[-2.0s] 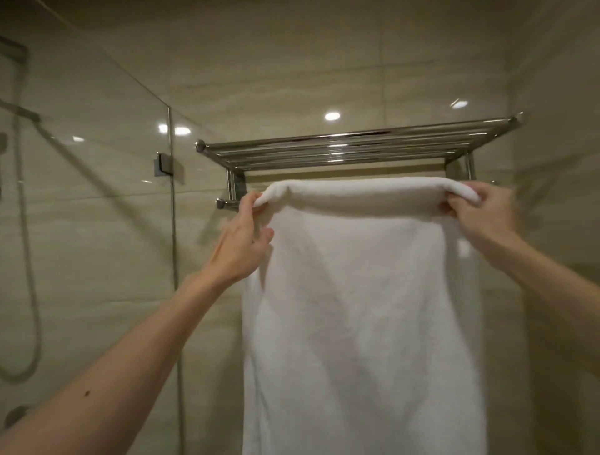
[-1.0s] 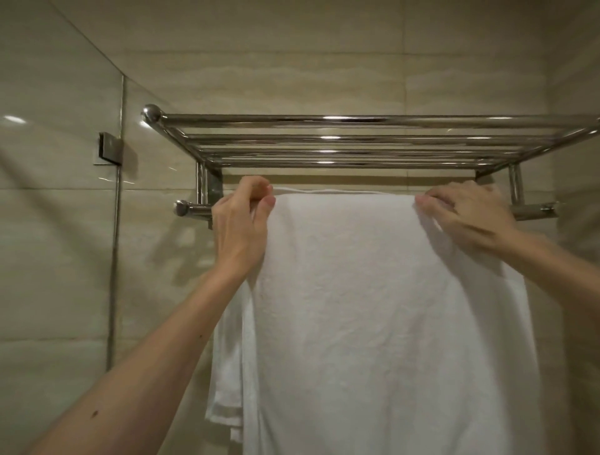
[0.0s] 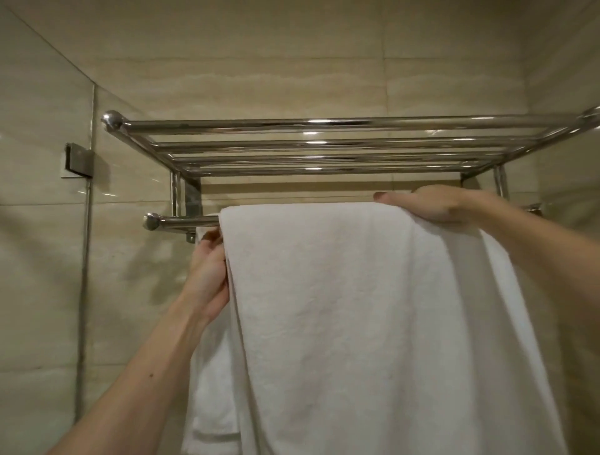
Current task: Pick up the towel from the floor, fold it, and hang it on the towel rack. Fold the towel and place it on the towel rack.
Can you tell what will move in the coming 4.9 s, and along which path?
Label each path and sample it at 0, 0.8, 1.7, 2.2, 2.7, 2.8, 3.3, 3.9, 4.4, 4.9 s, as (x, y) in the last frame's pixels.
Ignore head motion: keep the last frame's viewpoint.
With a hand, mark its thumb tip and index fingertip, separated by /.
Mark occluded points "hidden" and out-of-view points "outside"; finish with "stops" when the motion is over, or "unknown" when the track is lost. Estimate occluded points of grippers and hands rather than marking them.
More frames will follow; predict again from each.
large white towel with blue logo: (380, 328) (352, 342) (377, 378) (374, 359) (367, 338) (366, 335) (370, 339) (424, 353) hidden hidden
left hand: (242, 241)/(245, 232) (235, 262)/(238, 244) (231, 273)/(240, 257) (221, 383)/(232, 364) (203, 280)/(221, 292) (221, 248)/(235, 267) (215, 202)/(212, 221) outside unknown
right hand: (376, 196)/(394, 223) (447, 230)/(449, 221) (470, 261)/(478, 270) unknown

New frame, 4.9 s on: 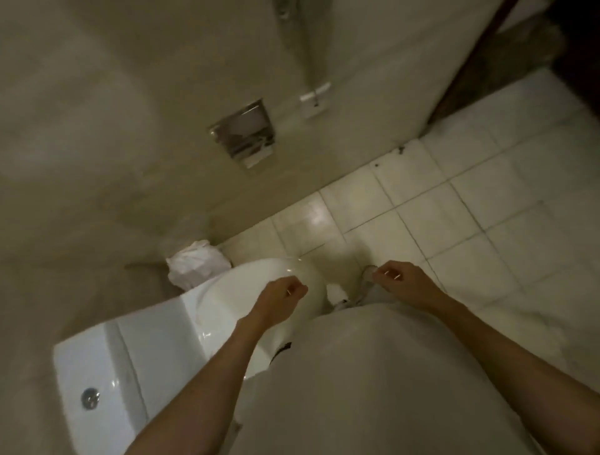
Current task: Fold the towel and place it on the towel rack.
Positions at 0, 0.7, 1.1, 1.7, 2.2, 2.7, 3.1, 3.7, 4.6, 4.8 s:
left hand: (305, 287)/(303, 298) (399, 201)/(395, 212) unknown
right hand: (372, 275)/(374, 280) (467, 288)/(455, 292) (520, 177)/(506, 193) outside/(587, 165) outside outside outside outside outside outside

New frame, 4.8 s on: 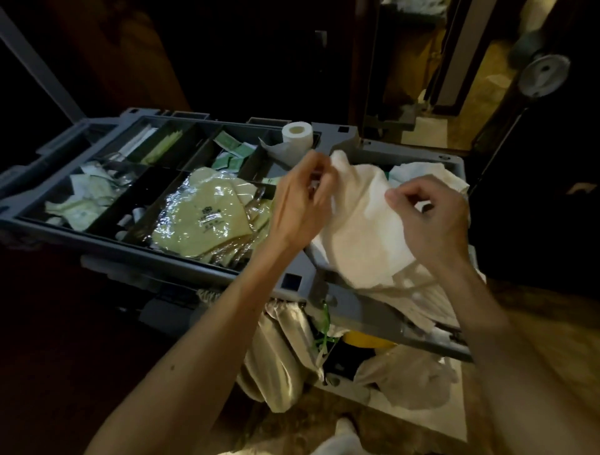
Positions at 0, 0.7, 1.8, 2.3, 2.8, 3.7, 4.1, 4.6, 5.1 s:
small white towel with red flower logo: (364, 223) outside outside outside outside outside outside outside outside
left hand: (327, 171)/(331, 178) outside outside unknown
right hand: (389, 192)/(394, 199) outside unknown

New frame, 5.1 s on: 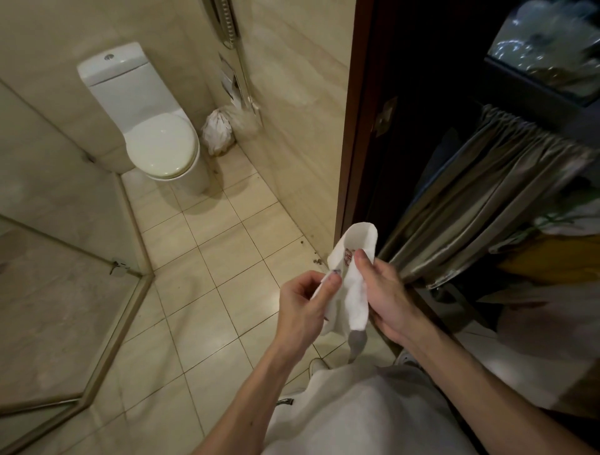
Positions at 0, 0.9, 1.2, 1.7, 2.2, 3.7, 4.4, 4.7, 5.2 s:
small white towel with red flower logo: (351, 286) (343, 274) (332, 286) (312, 297) (327, 283) (349, 291) (350, 290) (329, 297) (333, 294)
left hand: (338, 274)/(340, 290) (339, 289)/(334, 276) (319, 276)/(319, 270) (275, 267)/(273, 265) (271, 253)/(269, 256) (272, 253)/(316, 265) (313, 283)/(327, 277) (312, 285)/(318, 266) (300, 273)/(301, 270)
right hand: (355, 253)/(340, 258) (358, 252)/(343, 253) (353, 271)/(374, 251) (361, 273)/(364, 262) (363, 266)/(374, 257) (378, 245)/(351, 247) (410, 227)/(381, 233) (362, 285)/(355, 269) (378, 261)/(373, 253)

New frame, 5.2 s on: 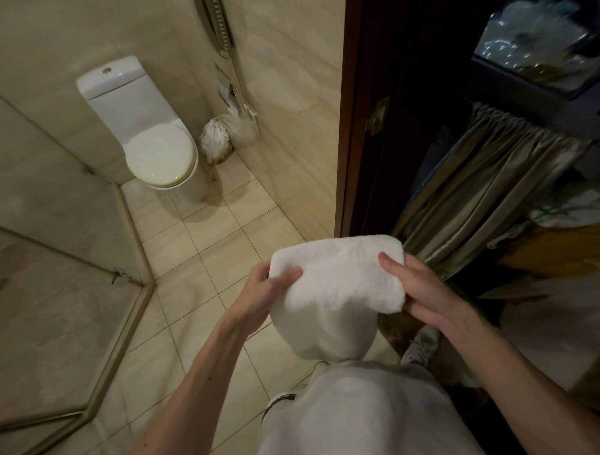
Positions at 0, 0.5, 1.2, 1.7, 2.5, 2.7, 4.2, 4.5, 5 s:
small white towel with red flower logo: (335, 291) (324, 278) (303, 230) (313, 254) (344, 292) (349, 298) (327, 323) (324, 307) (328, 276)
left hand: (302, 271)/(303, 268) (281, 228)/(277, 222) (266, 187)/(253, 160) (274, 197)/(260, 205) (297, 183)/(304, 210) (262, 202)/(319, 220) (299, 294)/(302, 301) (282, 279)/(290, 288) (243, 235)/(247, 232)
right hand: (378, 256)/(373, 249) (348, 246)/(348, 210) (333, 197)/(339, 175) (339, 211)/(376, 213) (383, 295)/(352, 268) (394, 273)/(364, 256) (367, 298)/(361, 287) (355, 280)/(354, 270) (375, 209)/(359, 208)

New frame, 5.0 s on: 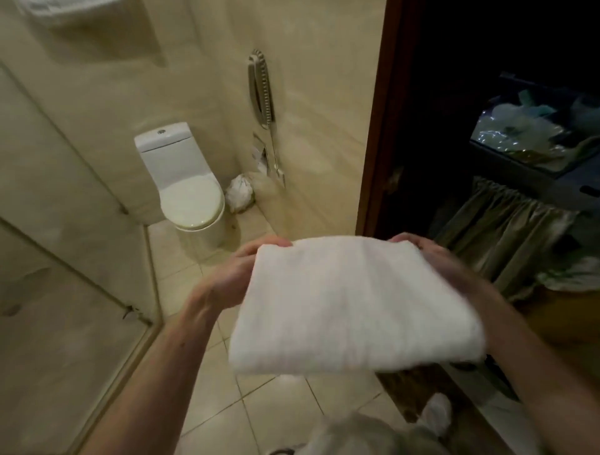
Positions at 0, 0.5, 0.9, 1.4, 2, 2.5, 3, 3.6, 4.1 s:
small white towel with red flower logo: (352, 305) (302, 300) (273, 334) (241, 295) (154, 145) (79, 44) outside outside outside
left hand: (280, 264)/(288, 259) (252, 268)/(254, 247) (231, 295)/(240, 308) (190, 278)/(220, 286) (134, 128)/(124, 122) (56, 27)/(49, 19) outside outside outside
right hand: (393, 251)/(379, 249) (360, 246)/(330, 265) (292, 311)/(298, 298) (255, 268)/(261, 265) (181, 132)/(169, 142) (105, 44)/(109, 19) outside outside outside

